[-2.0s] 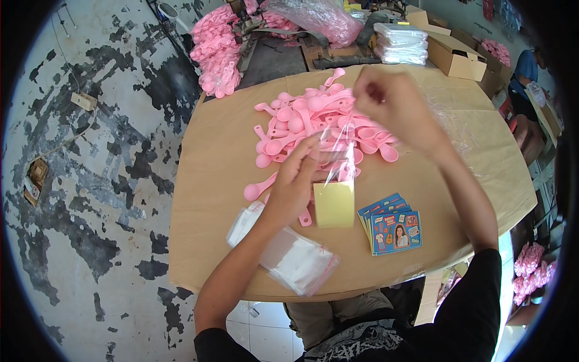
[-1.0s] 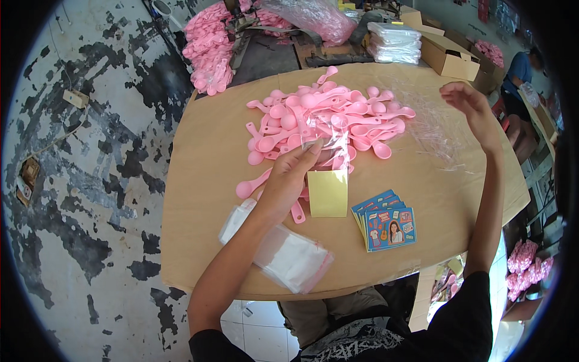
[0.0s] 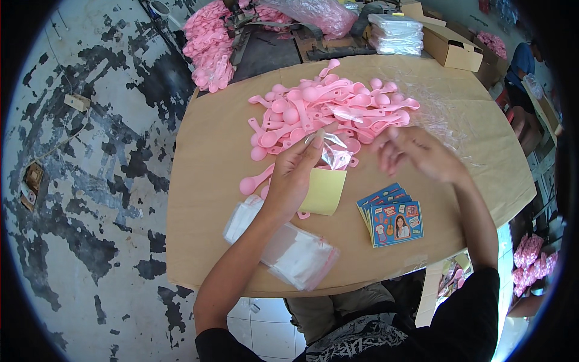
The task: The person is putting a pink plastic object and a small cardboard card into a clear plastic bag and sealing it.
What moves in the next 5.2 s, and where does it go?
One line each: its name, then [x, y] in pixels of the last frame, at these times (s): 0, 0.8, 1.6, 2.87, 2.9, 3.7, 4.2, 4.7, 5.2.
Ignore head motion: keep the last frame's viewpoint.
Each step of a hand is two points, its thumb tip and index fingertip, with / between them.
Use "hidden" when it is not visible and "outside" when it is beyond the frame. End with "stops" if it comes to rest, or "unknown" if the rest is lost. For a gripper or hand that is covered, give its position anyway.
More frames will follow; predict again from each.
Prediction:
clear bag packed with card and pink spoon: [326, 177] [332, 179] [346, 180] [341, 189] [342, 189] [412, 141] hidden hidden hidden
clear plastic bag: hidden hidden hidden hidden hidden hidden [285, 244] [277, 243] [288, 178]
left hand: [320, 139]/[336, 129] [323, 138]/[339, 128] [333, 148]/[347, 143] [333, 163]/[332, 165] [335, 168]/[330, 167] [309, 144]/[302, 112] [284, 255]/[285, 244] [296, 274]/[297, 264] [313, 168]/[330, 160]
right hand: [388, 130]/[379, 157] [385, 138]/[376, 136] [363, 156]/[353, 144] [385, 173]/[366, 176] [385, 173]/[366, 175] [419, 140]/[406, 97] [382, 204]/[377, 195] [312, 229]/[322, 222] [350, 186]/[350, 187]

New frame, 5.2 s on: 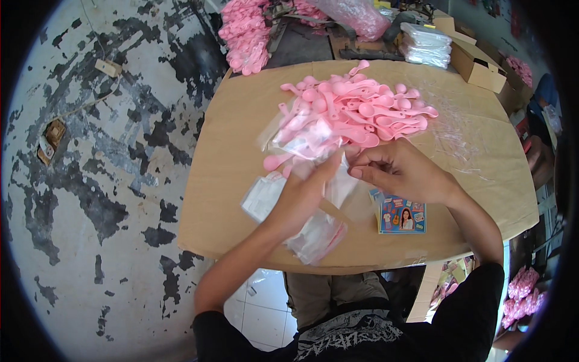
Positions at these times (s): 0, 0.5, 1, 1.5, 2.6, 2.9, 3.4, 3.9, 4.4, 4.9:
clear plastic bag: [312, 156] [316, 125] [315, 130] [309, 127] [347, 153] [353, 144] [349, 158] [318, 126] [325, 131] [324, 130]
blue picture card with yellow back: [403, 215] [399, 207] [390, 158] [389, 142] [358, 151] [352, 148] [337, 157] [293, 125] [304, 129] [301, 127]
left hand: [334, 151]/[348, 150] [341, 126]/[348, 130] [340, 127]/[345, 126] [335, 123]/[342, 123] [360, 145]/[362, 139] [355, 139]/[360, 115] [375, 181]/[370, 129] [331, 128]/[321, 103] [335, 135]/[329, 114] [333, 131]/[326, 108]
right hand: [364, 173]/[363, 175] [401, 197]/[403, 193] [399, 152]/[398, 149] [401, 138]/[400, 133] [376, 162]/[369, 162] [372, 153]/[367, 154] [367, 158]/[373, 167] [411, 121]/[403, 122] [390, 140]/[389, 129] [414, 117]/[419, 126]

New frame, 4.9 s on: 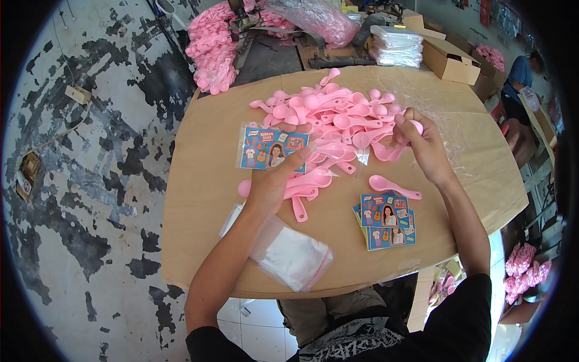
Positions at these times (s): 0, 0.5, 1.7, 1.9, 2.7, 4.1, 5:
clear plastic bag: [299, 150] [301, 153] [339, 180] [332, 192] [329, 202] [331, 183] [330, 193]
blue picture card with yellow back: [274, 149] [275, 152] [342, 195] [333, 211] [329, 216] [330, 197] [329, 203]
pink plastic measuring spoon: [405, 134] [363, 159] [333, 161] hidden hidden hidden hidden
left hand: [308, 149]/[299, 124] [303, 147]/[295, 122] [342, 180]/[342, 149] [331, 168]/[340, 151] [316, 163]/[321, 164] [324, 159]/[332, 154] [322, 158]/[336, 150]
right hand: [394, 124]/[399, 133] [366, 180]/[367, 153] [336, 116]/[333, 103] [336, 138]/[331, 130] [325, 155]/[321, 143] [438, 103]/[434, 97] [346, 172]/[340, 158]

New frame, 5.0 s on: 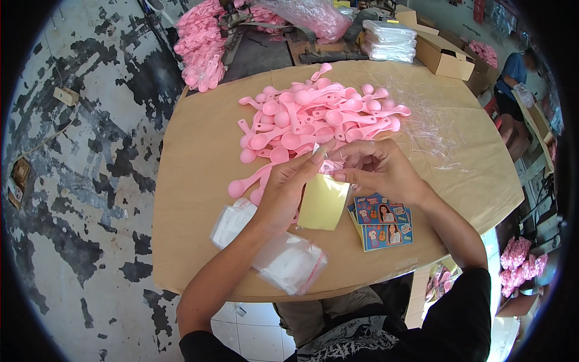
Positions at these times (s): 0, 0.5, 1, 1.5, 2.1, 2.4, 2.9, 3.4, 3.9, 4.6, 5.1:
clear plastic bag: [324, 193] [328, 189] [332, 183] [334, 182] [334, 192] [332, 195] [333, 194] [333, 180] [474, 219] hidden hidden
blue picture card with yellow back: [323, 203] [326, 197] [331, 191] [334, 189] [332, 197] [331, 200] [331, 201] [332, 185] [475, 225] hidden hidden
clear plastic bag: hidden hidden hidden hidden hidden hidden hidden [272, 254] [272, 254] [269, 246] [286, 206]
left hand: [315, 155]/[329, 147] [309, 148]/[324, 142] [315, 154]/[325, 149] [316, 160]/[323, 150] [314, 170]/[327, 162] [311, 171]/[323, 171] [327, 185]/[323, 170] [320, 184]/[315, 152] [276, 152]/[276, 138] [281, 271]/[277, 262] [284, 280]/[283, 273]
right hand: [341, 170]/[334, 155] [345, 169]/[338, 163] [349, 158]/[341, 152] [361, 157]/[347, 147] [374, 169]/[354, 167] [375, 176]/[357, 177] [376, 175]/[359, 176] [352, 183]/[333, 144] [479, 200]/[466, 188] [302, 244]/[316, 233] [327, 196]/[322, 195]

